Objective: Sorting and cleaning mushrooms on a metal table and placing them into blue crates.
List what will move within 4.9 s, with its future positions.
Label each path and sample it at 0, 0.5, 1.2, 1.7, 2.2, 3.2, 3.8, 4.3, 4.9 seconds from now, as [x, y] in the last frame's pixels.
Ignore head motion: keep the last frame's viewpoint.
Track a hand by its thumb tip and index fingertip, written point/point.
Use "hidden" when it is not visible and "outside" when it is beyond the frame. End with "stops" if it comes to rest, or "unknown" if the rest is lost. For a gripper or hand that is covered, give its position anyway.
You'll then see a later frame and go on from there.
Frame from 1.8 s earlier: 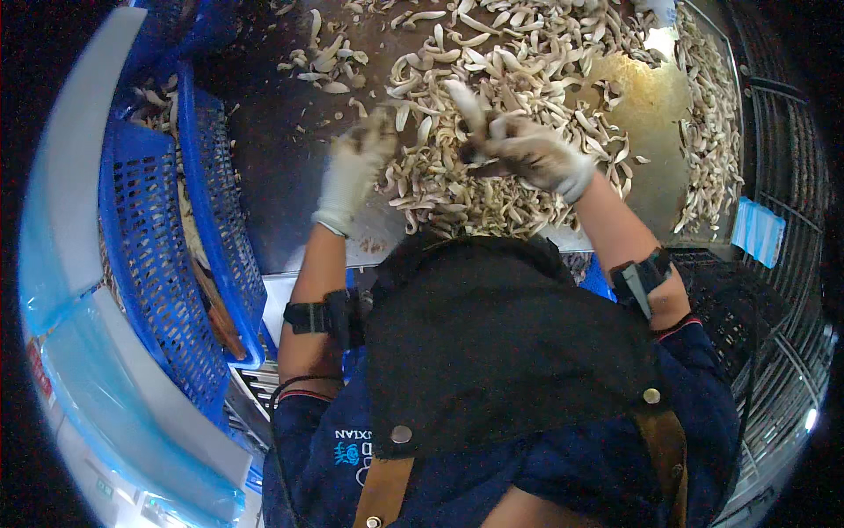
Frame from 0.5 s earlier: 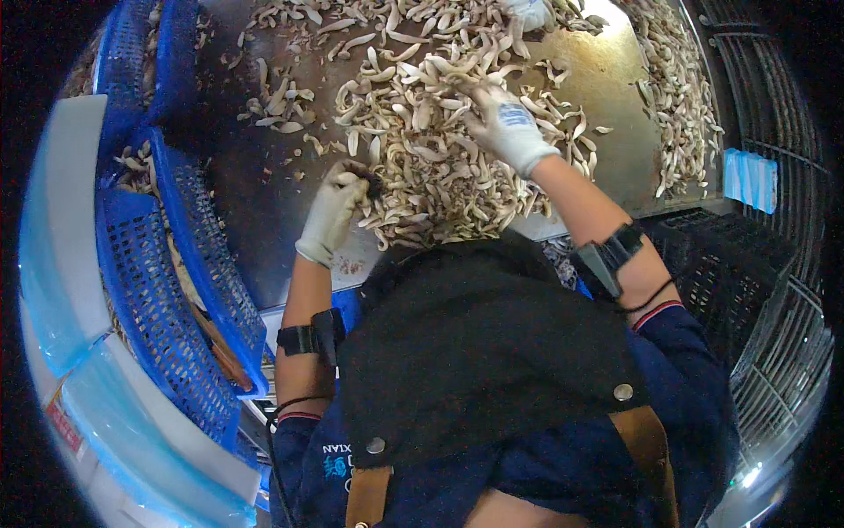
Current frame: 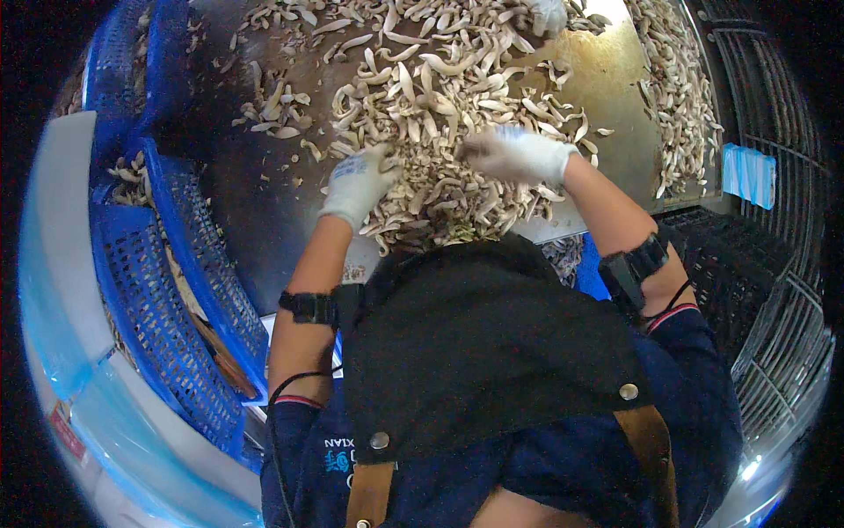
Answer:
pile of small loose mushrooms: [446, 169] [446, 172] [448, 167] [437, 166] [437, 168] [472, 150] [461, 164] [437, 161] [432, 169]
handful of pale mushrooms: hidden hidden [441, 73] [446, 105] [439, 83] [414, 143] [606, 267] hidden hidden
left hand: [399, 169]/[385, 150] [416, 134]/[399, 125] [411, 160]/[394, 135] [367, 155]/[372, 150] [361, 121]/[380, 134] [383, 140]/[421, 132] [382, 184]/[341, 132] [411, 233]/[392, 164] [425, 175]/[416, 107]
right hand: [469, 170]/[467, 159] [468, 169]/[468, 162] [437, 101]/[448, 86] [437, 120]/[439, 104] [448, 93]/[449, 75] [402, 175]/[399, 122] [609, 244]/[614, 207] [488, 199]/[496, 137] [475, 217]/[455, 188]

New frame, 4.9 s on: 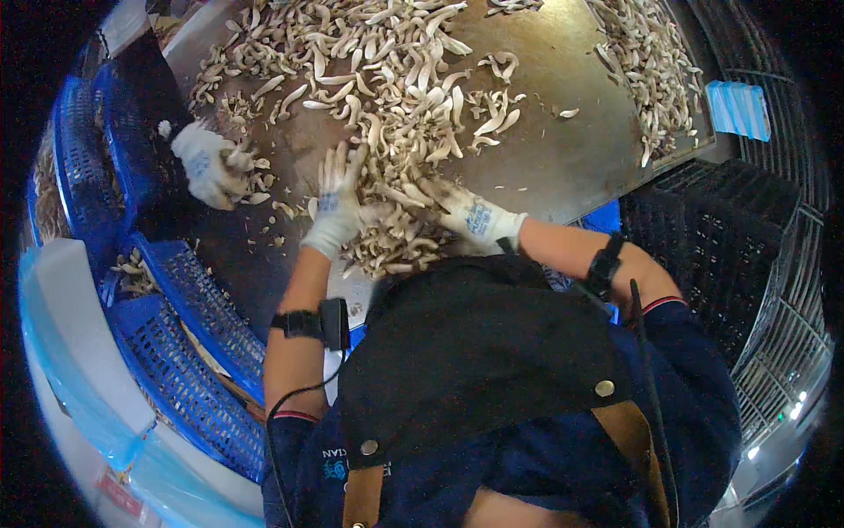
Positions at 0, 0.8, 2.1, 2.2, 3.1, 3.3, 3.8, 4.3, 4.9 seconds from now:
pile of small loose mushrooms: [398, 198] [390, 212] [398, 193] [395, 193] [406, 187] [407, 185] [413, 183] [414, 173] [418, 177]
left hand: [392, 208]/[364, 144] [449, 499]/[449, 477] [382, 273]/[372, 264] [380, 276]/[372, 266] [353, 188]/[310, 176] [380, 184]/[341, 156] [403, 183]/[385, 141] [396, 167]/[390, 140] [368, 158]/[369, 144]
right hand: [451, 235]/[424, 212] [409, 201]/[408, 173] [441, 120]/[437, 100] [446, 126]/[441, 103] [517, 79]/[528, 66] [456, 123]/[462, 94] [465, 195]/[469, 165] [452, 97]/[459, 85] [457, 70]/[457, 58]

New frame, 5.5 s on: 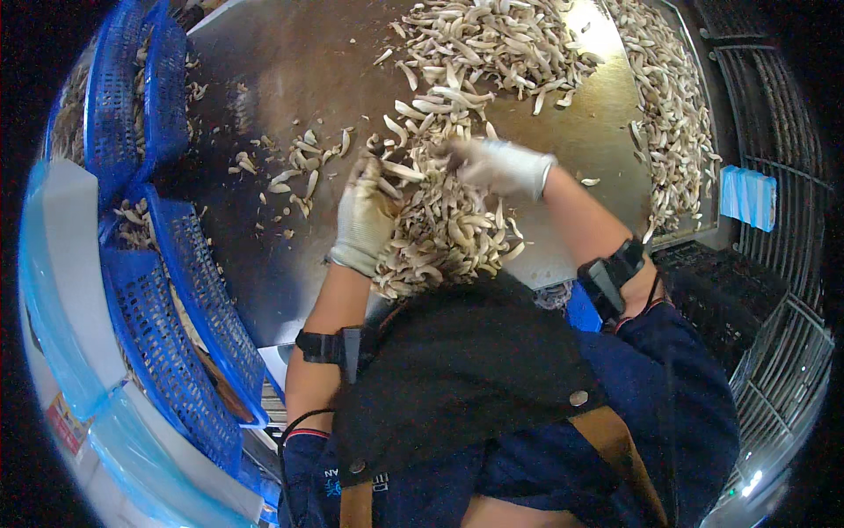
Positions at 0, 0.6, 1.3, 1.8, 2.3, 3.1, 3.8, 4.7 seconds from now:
pile of small loose mushrooms: [446, 224] [446, 224] [446, 224] [446, 224] [439, 213] [433, 216] [424, 222] [455, 203]
few thick white mushrooms: hidden [477, 126] [477, 168] [488, 173] [444, 93] hidden hidden hidden
left hand: [381, 159]/[388, 153] [421, 177]/[419, 158] [457, 185]/[457, 167] [468, 208]/[469, 181] [421, 221]/[401, 179] [247, 172]/[222, 175] [360, 191]/[337, 163] [453, 165]/[447, 109]
right hand: [465, 164]/[451, 140] [493, 143]/[471, 122] [487, 190]/[490, 175] [479, 199]/[472, 180] [460, 102]/[457, 91] [660, 124]/[651, 121] [469, 166]/[460, 142] [542, 137]/[537, 123]

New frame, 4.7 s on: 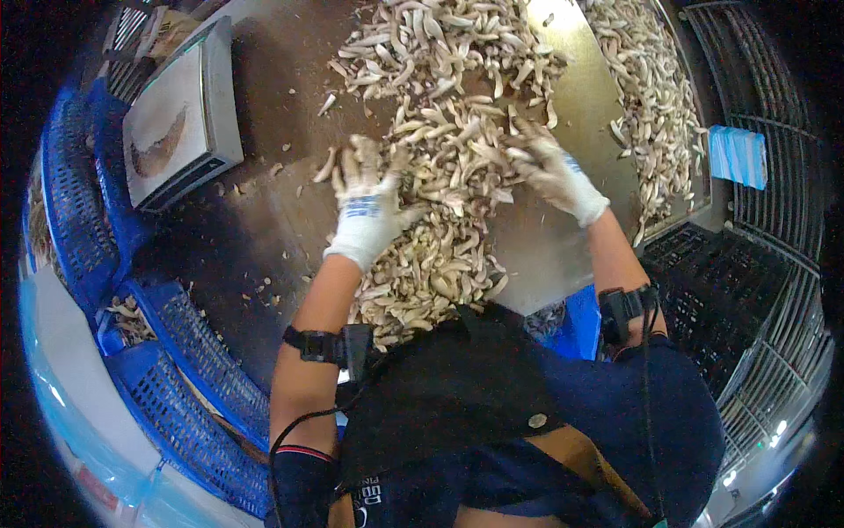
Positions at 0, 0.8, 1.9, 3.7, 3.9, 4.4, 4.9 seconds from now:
pile of small loose mushrooms: [429, 244] [430, 241] [435, 252] [456, 47] stops
bunch of long-stemmed mushrooms: hidden hidden hidden [413, 240] [356, 311] [337, 318] [344, 334]
left hand: [419, 207]/[401, 149] [411, 227]/[402, 184] [407, 211]/[396, 176] [410, 289]/[416, 257] [362, 350]/[350, 294] [338, 355]/[319, 302] [348, 365]/[331, 315]
right hand: [509, 162]/[502, 143] [498, 158]/[495, 143] [578, 208]/[568, 172] [632, 165]/[625, 145] [614, 119]/[631, 102] [586, 164]/[598, 153] [516, 300]/[510, 289]

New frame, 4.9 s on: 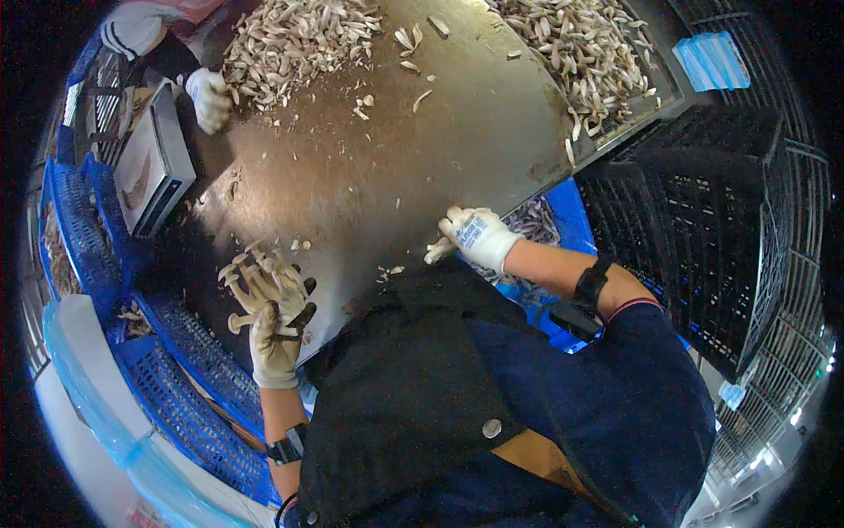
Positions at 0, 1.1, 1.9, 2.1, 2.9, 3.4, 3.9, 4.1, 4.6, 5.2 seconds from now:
bunch of long-stemmed mushrooms: [266, 286] [259, 278] [283, 251] [288, 250] [281, 254] [288, 254] [287, 260] [270, 263] [260, 259] [279, 237]
left hand: [266, 309]/[260, 275] [262, 296]/[266, 260] [287, 264]/[291, 241] [287, 260]/[295, 230] [277, 275]/[294, 229] [292, 273]/[294, 235] [282, 279]/[291, 238] [286, 269]/[287, 242] [280, 259]/[290, 269] [286, 242]/[288, 233]
right hand: [458, 238]/[450, 228] [618, 16]/[622, 20] [316, 241]/[321, 220] [410, 249]/[410, 227] [432, 225]/[433, 218] [437, 238]/[437, 224] [321, 201]/[311, 203] [311, 221]/[300, 218] [276, 235]/[278, 222] [291, 221]/[292, 204]

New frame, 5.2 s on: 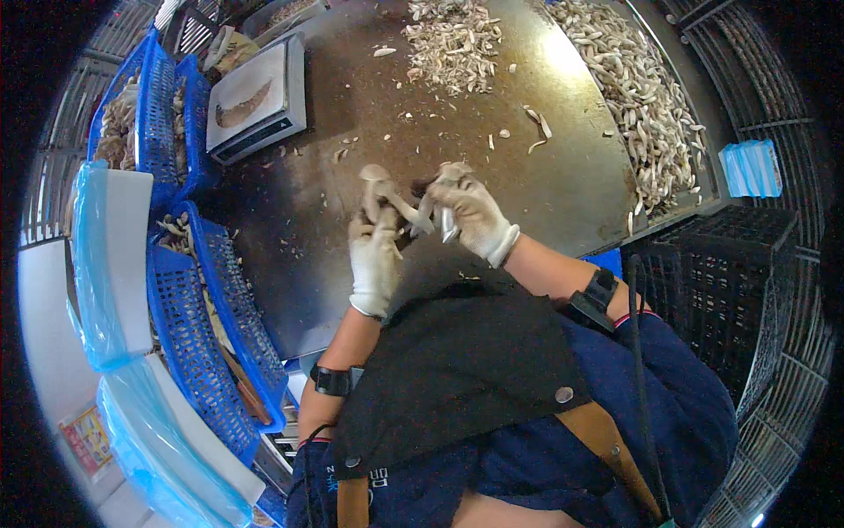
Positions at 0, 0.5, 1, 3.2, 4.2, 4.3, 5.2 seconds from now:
white foam box with blue plastic liner: [174, 442] [174, 442] [174, 442] [174, 442] [174, 442] [174, 442] [183, 420]
pile of small loose mushrooms: [452, 48] [452, 48] [452, 48] [403, 11] hidden hidden hidden
bunch of long-stemmed mushrooms: [402, 205] [456, 216] hidden hidden hidden hidden hidden
left hand: [406, 212]/[403, 207] [457, 233]/[452, 229] [474, 219]/[467, 185] [409, 223]/[380, 197] [371, 220]/[346, 205] [343, 262]/[321, 250] [238, 524]/[214, 518]
right hand: [427, 194]/[432, 180] [465, 197]/[459, 196] [480, 199]/[475, 194] [435, 53]/[449, 19] [429, 192]/[425, 200] [425, 144]/[416, 130] [260, 246]/[231, 244]

